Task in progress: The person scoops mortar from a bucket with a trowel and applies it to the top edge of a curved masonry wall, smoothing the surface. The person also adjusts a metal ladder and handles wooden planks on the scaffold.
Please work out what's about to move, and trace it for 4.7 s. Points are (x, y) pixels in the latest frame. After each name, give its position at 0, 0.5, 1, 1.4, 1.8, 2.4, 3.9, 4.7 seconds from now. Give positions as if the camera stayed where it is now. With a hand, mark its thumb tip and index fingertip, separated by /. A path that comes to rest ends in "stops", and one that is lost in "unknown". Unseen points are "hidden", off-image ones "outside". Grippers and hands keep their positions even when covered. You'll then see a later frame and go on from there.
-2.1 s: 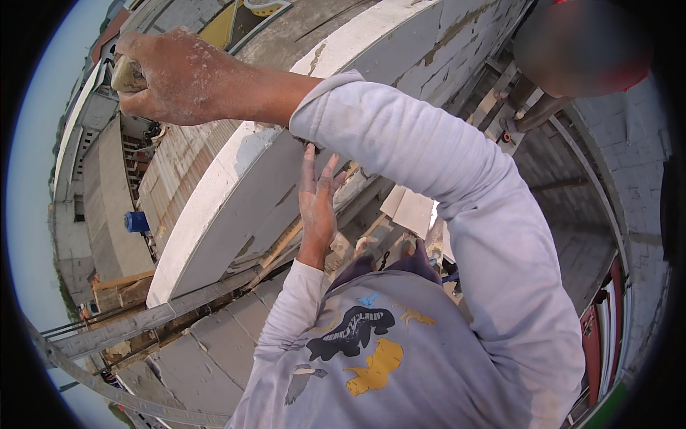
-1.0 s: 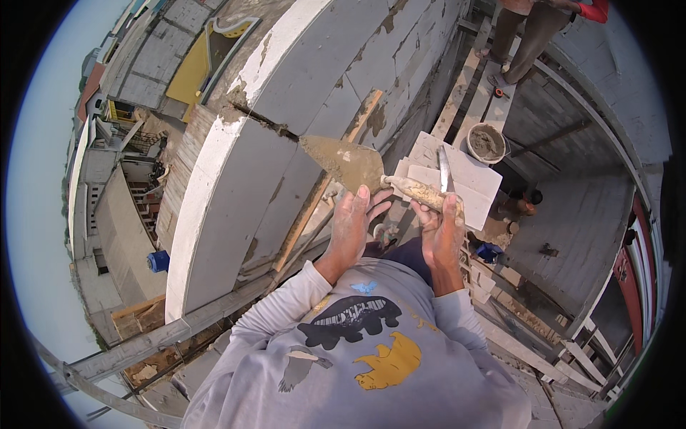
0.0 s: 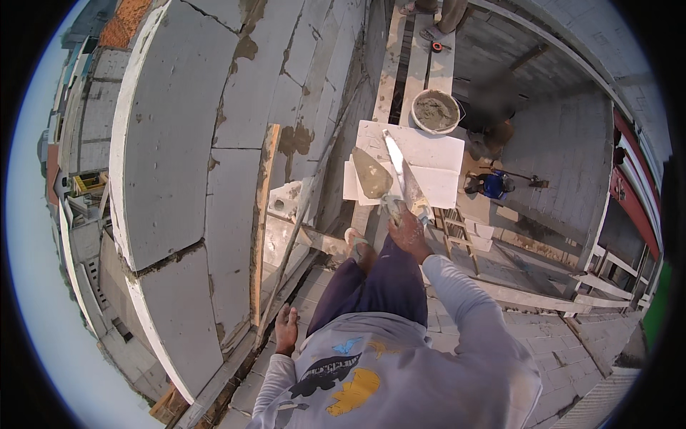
pointed metal trowel with wooden handle: (376, 182) (443, 119) (435, 120) (440, 121) (440, 120) (435, 123) (219, 185) (269, 210)
left hand: (294, 309)/(288, 305) (309, 342)/(304, 342) (316, 340)/(311, 341) (309, 340)/(303, 339) (313, 341)/(309, 342) (320, 319)/(316, 319) (107, 248)/(125, 230) (108, 236)/(121, 220)
right hand: (388, 218)/(397, 203) (449, 131)/(452, 130) (435, 130)/(440, 133) (439, 131)/(444, 135) (443, 123)/(444, 118) (448, 148)/(452, 140) (234, 152)/(213, 140) (286, 182)/(271, 160)

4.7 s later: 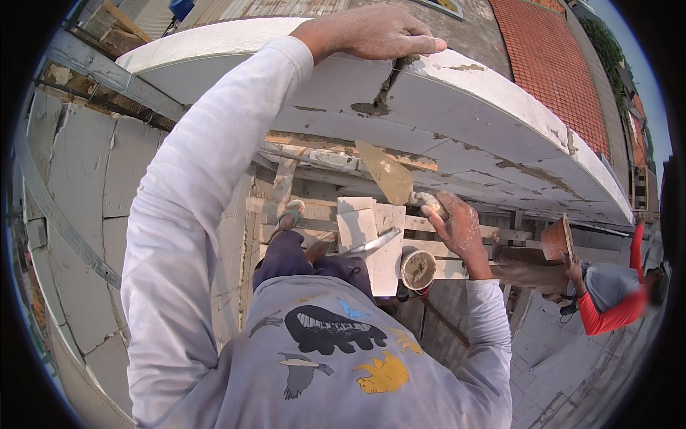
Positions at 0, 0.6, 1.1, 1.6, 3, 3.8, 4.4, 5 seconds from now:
pointed metal trowel with wooden handle: (396, 184) (344, 135) (322, 130) (313, 132) (313, 144) (334, 132) (312, 134) (336, 131)
left hand: (445, 52)/(422, 41) (430, 52)/(419, 37) (430, 47)/(422, 37) (437, 46)/(426, 39) (436, 55)/(425, 44) (435, 58)/(428, 46) (430, 58)/(423, 45) (439, 51)/(427, 40)
right hand: (427, 209)/(438, 192) (322, 157)/(332, 162) (299, 146)/(310, 147) (291, 154)/(279, 149) (289, 161)/(294, 159) (315, 161)/(304, 163) (289, 156)/(281, 158) (306, 151)/(315, 153)

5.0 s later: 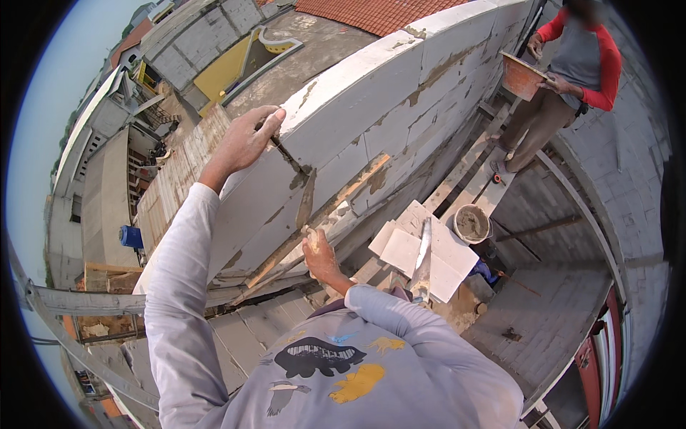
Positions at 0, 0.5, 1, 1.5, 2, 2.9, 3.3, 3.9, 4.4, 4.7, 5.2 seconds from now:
pointed metal trowel with wooden handle: (305, 211) (419, 215) (471, 270) (488, 313) (525, 200) (370, 239) (317, 205) (304, 215) (298, 225) (317, 217) (355, 282)
orange mortar bucket: (522, 77) (522, 77) (522, 77) (535, 100) (555, 75) (333, 244) (309, 282) (305, 282) (310, 278) (307, 281) (316, 280)
left hand: (284, 110)/(277, 108) (350, 111)/(337, 87) (483, 130)/(474, 145) (505, 137)/(503, 138) (467, 145)/(463, 138) (308, 258)/(307, 241) (285, 294)/(282, 279) (285, 293)/(286, 281) (289, 287)/(289, 274) (289, 292)/(289, 278) (301, 286)/(302, 272)
right hand: (303, 242)/(310, 237) (412, 239)/(420, 232) (459, 291)/(462, 292) (474, 332)/(478, 335) (540, 224)/(549, 211) (385, 267)/(379, 263) (321, 231)/(333, 222) (303, 251)/(323, 238) (296, 261)/(315, 246) (313, 248)/(327, 238) (380, 290)/(381, 276)

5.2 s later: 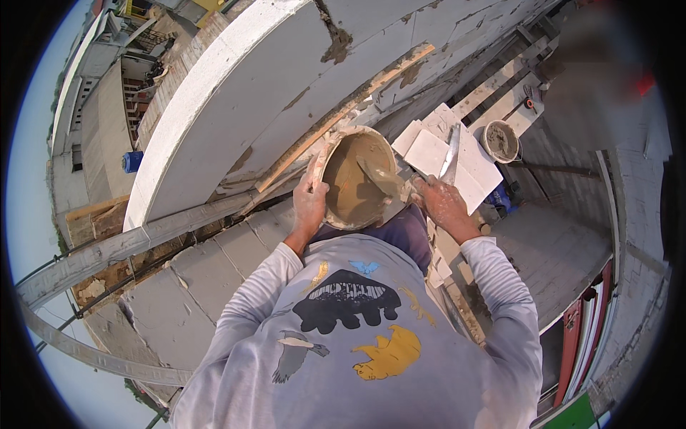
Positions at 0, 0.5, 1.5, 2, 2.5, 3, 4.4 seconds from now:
pointed metal trowel with wooden handle: (388, 183) (357, 190) (314, 98) (388, 188) (384, 184) (412, 165) (313, 108)
orange mortar bucket: (354, 179) (356, 167) (343, 178) (368, 170) (403, 161) (414, 174) (342, 181)
left hand: (325, 185)/(325, 168) (333, 176)/(337, 156) (299, 181)/(303, 173) (332, 170)/(336, 156) (366, 155)/(372, 146) (383, 171)/(392, 158) (303, 180)/(307, 164)
right hand: (416, 196)/(418, 179) (382, 201)/(381, 197) (310, 129)/(323, 125) (408, 220)/(415, 207) (402, 204)/(406, 183) (414, 203)/(425, 186) (310, 143)/(311, 140)

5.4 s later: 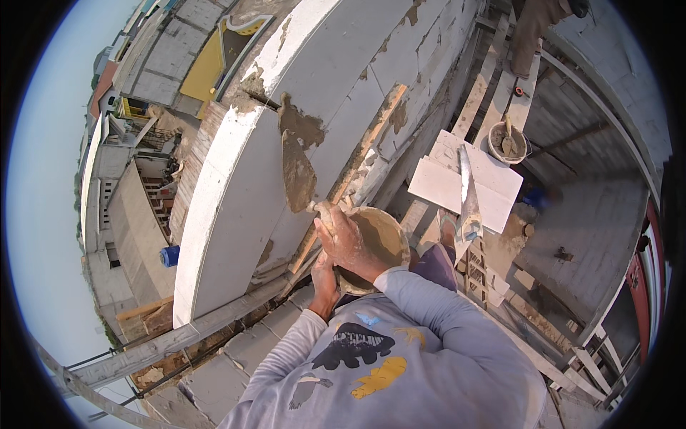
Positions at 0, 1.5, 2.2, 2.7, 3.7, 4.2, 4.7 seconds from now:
pointed metal trowel with wooden handle: (300, 184) (430, 236) (464, 190) (437, 195) (270, 135) (272, 97) (347, 18)
orange mortar bucket: (368, 249) (427, 206) (449, 165) (456, 148) (409, 193) (407, 210) (405, 210)
left hand: (335, 253)/(337, 242) (396, 217)/(403, 199) (444, 213)/(453, 181) (410, 180)/(417, 142) (376, 205)/(374, 185) (376, 219)/(377, 195) (375, 221)/(373, 198)
right hand: (316, 219)/(327, 209) (444, 247)/(439, 227) (481, 198)/(488, 185) (457, 220)/(447, 228) (353, 150)/(306, 114) (323, 70)/(304, 44) outside

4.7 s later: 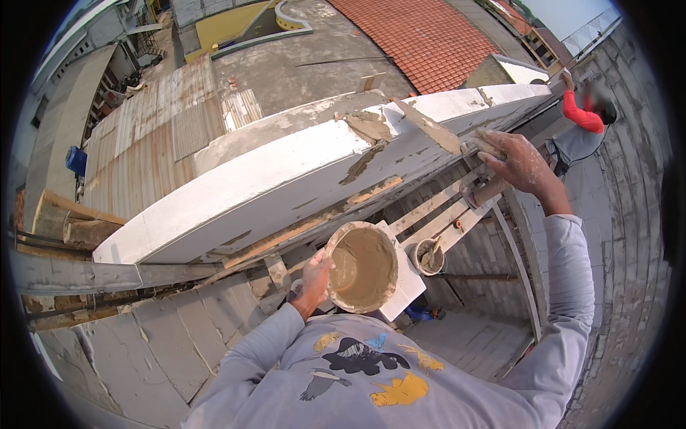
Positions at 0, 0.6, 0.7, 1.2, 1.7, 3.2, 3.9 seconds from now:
pointed metal trowel with wooden handle: (443, 137) (405, 140) (418, 152) (341, 180) (310, 168) (355, 373) (413, 287)
orange mortar bucket: (360, 267) (372, 266) (374, 265) (371, 265) (329, 281) (462, 333) hidden
left hand: (334, 263)/(338, 245) (345, 257)/(351, 240) (346, 254)/(353, 238) (344, 250)/(346, 239) (303, 276)/(303, 266) (461, 324)/(450, 313) (338, 261)/(331, 253)
right hand: (482, 160)/(476, 132) (461, 163)/(454, 139) (469, 178)/(464, 155) (335, 227)/(346, 219) (296, 219)/(308, 214) (341, 375)/(337, 378) (399, 312)/(405, 309)

